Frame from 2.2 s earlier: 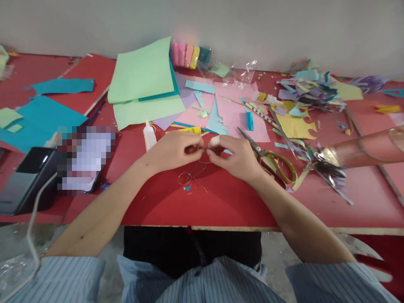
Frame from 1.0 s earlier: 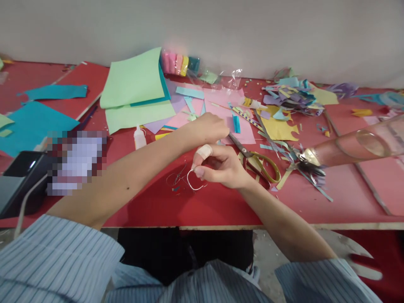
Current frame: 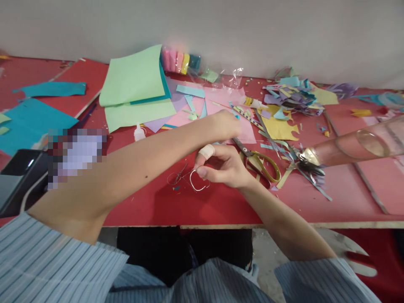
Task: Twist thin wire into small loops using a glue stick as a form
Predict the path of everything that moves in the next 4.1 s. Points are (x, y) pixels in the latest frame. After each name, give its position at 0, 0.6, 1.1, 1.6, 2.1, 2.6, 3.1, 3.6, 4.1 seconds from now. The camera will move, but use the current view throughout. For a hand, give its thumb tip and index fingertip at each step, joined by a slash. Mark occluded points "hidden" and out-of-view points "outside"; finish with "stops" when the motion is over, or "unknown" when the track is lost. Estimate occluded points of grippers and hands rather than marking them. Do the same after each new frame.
thin silver wire loop: (198, 180) (196, 181) (194, 160) (192, 156) (192, 156) (191, 157) (190, 157) (191, 157) (193, 155)
long straight thin wire: hidden (216, 100) (206, 108) (188, 97) (192, 91) (194, 94) (191, 96) (192, 97) (188, 104)
left hand: (219, 135)/(223, 142) (211, 126)/(212, 126) (189, 140)/(190, 141) (196, 137)/(192, 137) stops
right hand: (196, 174)/(201, 173) (193, 174)/(199, 174) (194, 154)/(202, 157) (193, 152)/(199, 154) stops

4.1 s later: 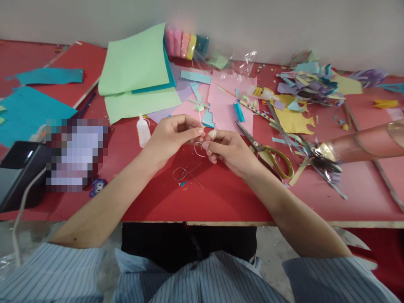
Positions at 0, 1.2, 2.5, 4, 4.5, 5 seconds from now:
thin silver wire loop: (201, 149) (209, 148) (202, 152) (207, 146) (210, 143) (209, 142)
long straight thin wire: (196, 91) (205, 105) (239, 89) (235, 97) (252, 92) (207, 79)
left hand: (204, 132)/(201, 130) (206, 150)/(214, 139) (207, 154)/(214, 145) (201, 149)/(205, 151) (211, 145)/(212, 148) (212, 140)/(205, 134)

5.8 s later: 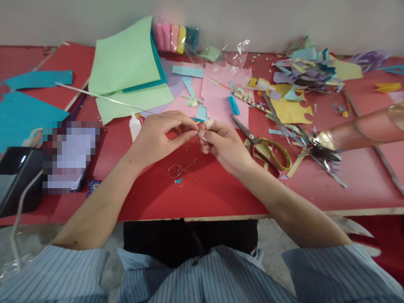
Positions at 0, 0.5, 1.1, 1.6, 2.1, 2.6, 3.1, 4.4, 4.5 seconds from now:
thin silver wire loop: (204, 135) hidden hidden hidden hidden hidden hidden (197, 129) (197, 129)
long straight thin wire: (126, 104) (155, 164) (172, 182) (186, 185) (175, 177) (172, 168) (185, 171) stops
left hand: (198, 133)/(198, 133) (192, 135)/(195, 135) (190, 135)/(188, 137) (190, 136)/(188, 138) (190, 136)/(189, 139) (188, 136)/(189, 139) (188, 135)/(190, 137) (191, 137)/(192, 138) (191, 137)/(192, 139)
right hand: (197, 134)/(201, 134) (193, 134)/(198, 134) (189, 137)/(196, 138) (189, 137)/(195, 140) (190, 136)/(194, 140) (191, 138)/(194, 140) (193, 134)/(194, 135) (192, 135)/(196, 139) (192, 135)/(196, 139)

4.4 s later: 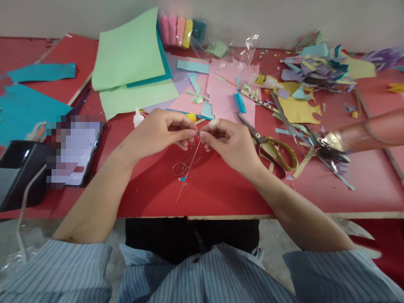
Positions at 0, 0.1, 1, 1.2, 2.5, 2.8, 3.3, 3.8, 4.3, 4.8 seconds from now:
thin silver wire loop: (203, 126) (203, 126) (200, 125) (201, 125) (208, 128) (206, 124) (194, 110) (192, 108) (189, 111) (190, 114)
long straight thin wire: (189, 168) (189, 168) (187, 166) (188, 166) (192, 155) (191, 149) (190, 145) (191, 144) (193, 142) (199, 137)
left hand: (197, 135)/(198, 136) (196, 134)/(197, 137) (195, 132)/(193, 137) (193, 132)/(191, 137) (197, 122)/(198, 129) (192, 112)/(193, 116) (183, 105)/(185, 105) (188, 108)/(184, 99) (186, 101)/(180, 107) (189, 107)/(178, 114)
right hand: (198, 133)/(201, 136) (198, 133)/(201, 136) (197, 132)/(198, 131) (196, 135)/(197, 131) (208, 126)/(204, 125) (216, 128)/(211, 116) (191, 146)/(190, 145) (198, 141)/(190, 142) (198, 140)/(192, 143) (204, 136)/(198, 140)

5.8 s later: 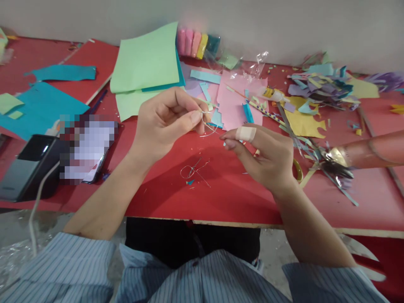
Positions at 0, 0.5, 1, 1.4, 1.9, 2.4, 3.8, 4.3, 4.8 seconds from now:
thin silver wire loop: (210, 123) (210, 126) (213, 129) (214, 131) (213, 139) (214, 152) (216, 150) (215, 148) (213, 148)
long straight thin wire: (223, 141) (229, 134) (236, 133) (237, 131) (233, 130) (227, 132) (227, 145) (230, 148) (231, 148)
left hand: (210, 117)/(198, 122) (209, 116)/(200, 123) (216, 119)/(202, 126) (216, 124)/(205, 128) (210, 130)/(206, 134) (212, 144)/(208, 146) (215, 141)/(210, 144) stops
right hand: (227, 143)/(219, 144) (234, 137)/(224, 140) (234, 134)/(228, 134) (240, 129)/(229, 129) (238, 128)/(229, 130) (232, 130)/(225, 133) (223, 147)/(233, 150) (226, 144)/(237, 150) (229, 143)/(236, 148)

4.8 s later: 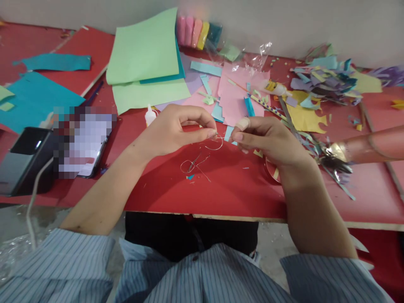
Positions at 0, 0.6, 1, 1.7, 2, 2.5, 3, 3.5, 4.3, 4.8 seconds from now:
thin silver wire loop: (214, 141) (213, 126) (212, 124) (214, 128) (215, 132) (215, 133) (215, 135) (215, 137) (218, 138) (217, 140)
long straight thin wire: (232, 141) (229, 125) (223, 132) (228, 128) (227, 134) (228, 139) hidden hidden hidden hidden
left hand: (216, 134)/(213, 136) (213, 116)/(209, 121) (211, 112)/(205, 118) (213, 120)/(209, 124) (218, 125)/(212, 129) (220, 127)/(215, 131) (214, 129)/(215, 133) (215, 132)/(214, 135) (216, 134)/(218, 136) (214, 133)/(214, 139)
right hand: (231, 137)/(238, 142) (233, 129)/(236, 139) (220, 143)/(220, 157) (225, 122)/(221, 138) (217, 130)/(220, 134) (217, 129)/(224, 137) (215, 130)/(217, 136) stops

